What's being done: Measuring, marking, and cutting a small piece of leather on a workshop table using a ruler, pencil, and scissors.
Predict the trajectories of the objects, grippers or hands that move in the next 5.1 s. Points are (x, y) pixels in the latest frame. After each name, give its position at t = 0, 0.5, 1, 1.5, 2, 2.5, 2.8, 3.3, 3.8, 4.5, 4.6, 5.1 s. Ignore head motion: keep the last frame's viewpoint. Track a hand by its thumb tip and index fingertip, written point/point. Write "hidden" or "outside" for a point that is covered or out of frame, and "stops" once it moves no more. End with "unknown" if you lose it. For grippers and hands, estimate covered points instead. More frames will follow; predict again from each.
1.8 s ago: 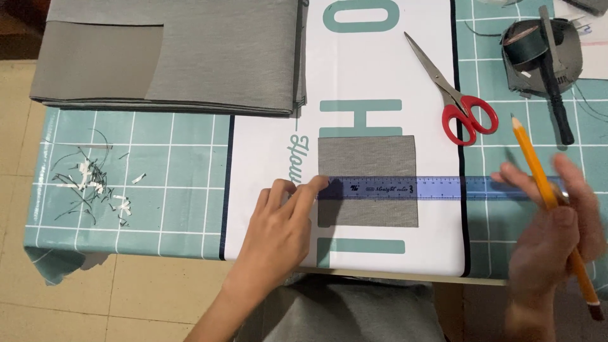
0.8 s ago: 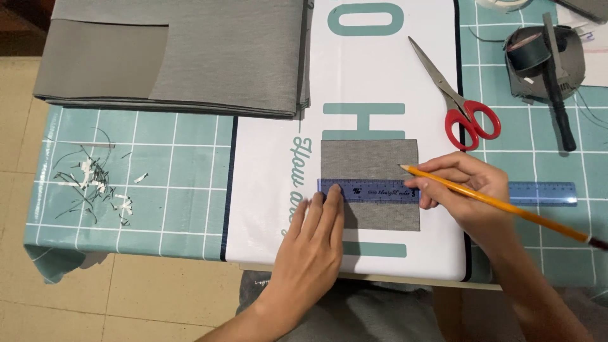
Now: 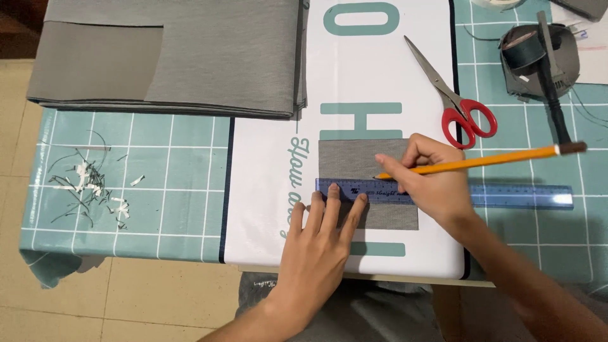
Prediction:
yellow-orange pencil: (480, 162) (493, 179) (510, 252) (505, 255) (505, 256) (503, 252) stops
left hand: (339, 234)/(361, 195) (335, 232)/(360, 196) (330, 235)/(347, 198) (313, 223)/(337, 202) (287, 223)/(314, 202) (285, 228)/(316, 190) (287, 225)/(313, 194) (285, 224)/(304, 218) (286, 223)/(306, 225) (302, 211)/(316, 219) (309, 212)/(322, 210) (308, 211)/(335, 193)
right hand: (379, 157)/(408, 175) (396, 154)/(410, 159) (460, 209)/(465, 193) (457, 208)/(467, 191) (456, 213)/(469, 191) (458, 206)/(463, 195) (457, 207)/(465, 194) (461, 213)/(464, 194) stops

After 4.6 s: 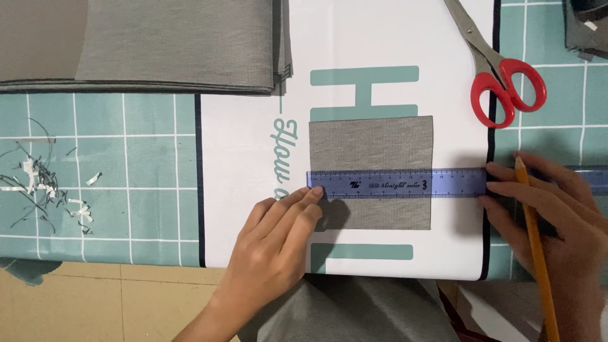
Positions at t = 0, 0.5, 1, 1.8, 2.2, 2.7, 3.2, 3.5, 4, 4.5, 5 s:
yellow-orange pencil: (538, 249) (537, 250) (535, 249) (546, 188) (509, 246) (511, 247) stops
left hand: (299, 221)/(317, 213) (300, 216)/(333, 192) (298, 229)/(319, 216) (297, 224)/(319, 202) (306, 240)/(318, 211) (306, 240)/(319, 208) (302, 237)/(318, 205) (318, 232)/(334, 192) (319, 215)/(330, 190) (320, 218)/(319, 193) (320, 218)/(317, 194)
right hand: (483, 203)/(492, 182) (483, 203)/(494, 183) (481, 202)/(493, 183) (500, 132)/(461, 107) (453, 196)/(457, 188) (453, 195)/(456, 195) stops

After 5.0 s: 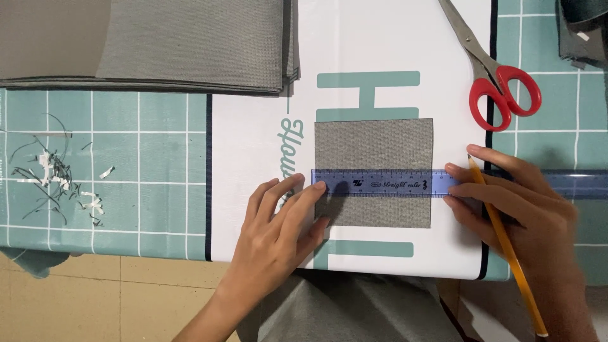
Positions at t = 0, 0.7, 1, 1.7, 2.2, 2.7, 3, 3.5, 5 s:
yellow-orange pencil: (505, 247) (503, 249) (498, 251) (501, 252) (499, 253) (498, 254) (500, 255) (500, 251) (510, 164)
left hand: (322, 214)/(320, 189) (330, 224)/(329, 197) (324, 223)/(332, 191) (302, 211)/(332, 183) (296, 209)/(331, 181) (302, 212)/(331, 182) (305, 214)/(331, 185) (304, 214)/(332, 184) (303, 207)/(330, 181)
right hand: (451, 195)/(455, 194) (450, 196)/(450, 194) (446, 196)/(449, 195) (448, 196)/(450, 193) (447, 191)/(450, 195) (446, 197)/(451, 197) (448, 197)/(448, 194) (450, 196)/(449, 194) (402, 147)/(429, 171)

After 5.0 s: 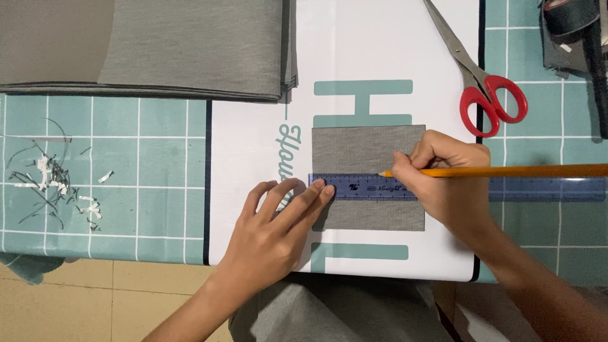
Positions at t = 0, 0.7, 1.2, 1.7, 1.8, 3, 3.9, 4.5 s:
blue transparent ruler: (457, 188) (457, 189) (458, 190) (455, 199) (454, 203) (358, 176) stops
yellow-orange pencil: (499, 172) (499, 174) (500, 177) (516, 254) (507, 261) (428, 244) stops
left hand: (301, 213)/(327, 188) (301, 212)/(328, 189) (302, 213)/(328, 189) (309, 225)/(325, 205) (309, 229)/(326, 214) (363, 226)/(366, 142) (373, 234)/(365, 136) (372, 233)/(364, 140)
right hand: (396, 155)/(423, 178) (397, 154)/(421, 178) (398, 153)/(421, 179) (463, 203)/(458, 181) (460, 234)/(463, 209) (398, 223)/(425, 225) (397, 225)/(422, 220) (399, 225)/(421, 221)

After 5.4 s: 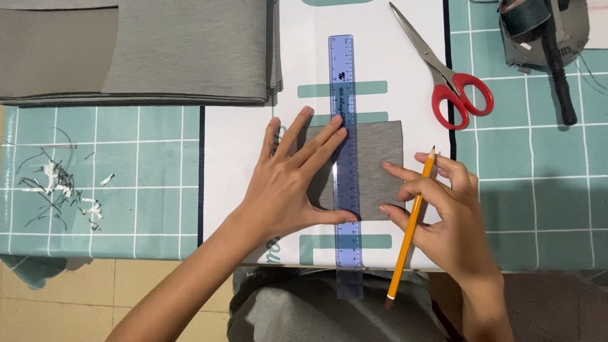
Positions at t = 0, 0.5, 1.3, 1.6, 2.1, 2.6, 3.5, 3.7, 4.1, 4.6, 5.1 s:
yellow-orange pencil: (411, 226) (412, 225) (413, 224) (413, 224) (413, 224) (413, 226) (506, 219) (494, 179) (468, 104) stops
right hand: (383, 211)/(404, 207) (382, 212)/(401, 205) (383, 212)/(401, 202) (384, 212)/(400, 203) (385, 212)/(401, 204) (384, 215)/(401, 200) (441, 159)/(433, 173) (405, 144)/(416, 148) (370, 101)/(390, 121) stops

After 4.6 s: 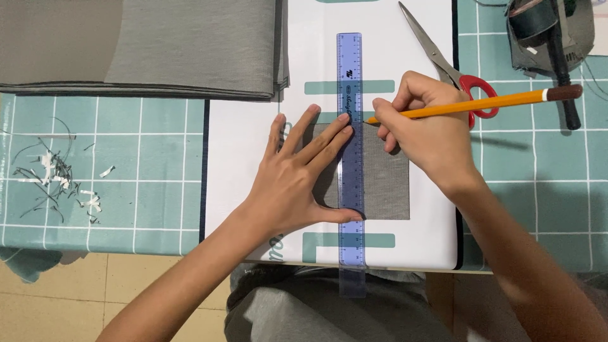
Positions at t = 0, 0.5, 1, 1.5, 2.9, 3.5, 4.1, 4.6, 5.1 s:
yellow-orange pencil: (473, 106) (478, 106) (479, 106) (475, 108) (487, 112) (478, 98) (477, 99) (477, 101) (476, 105)

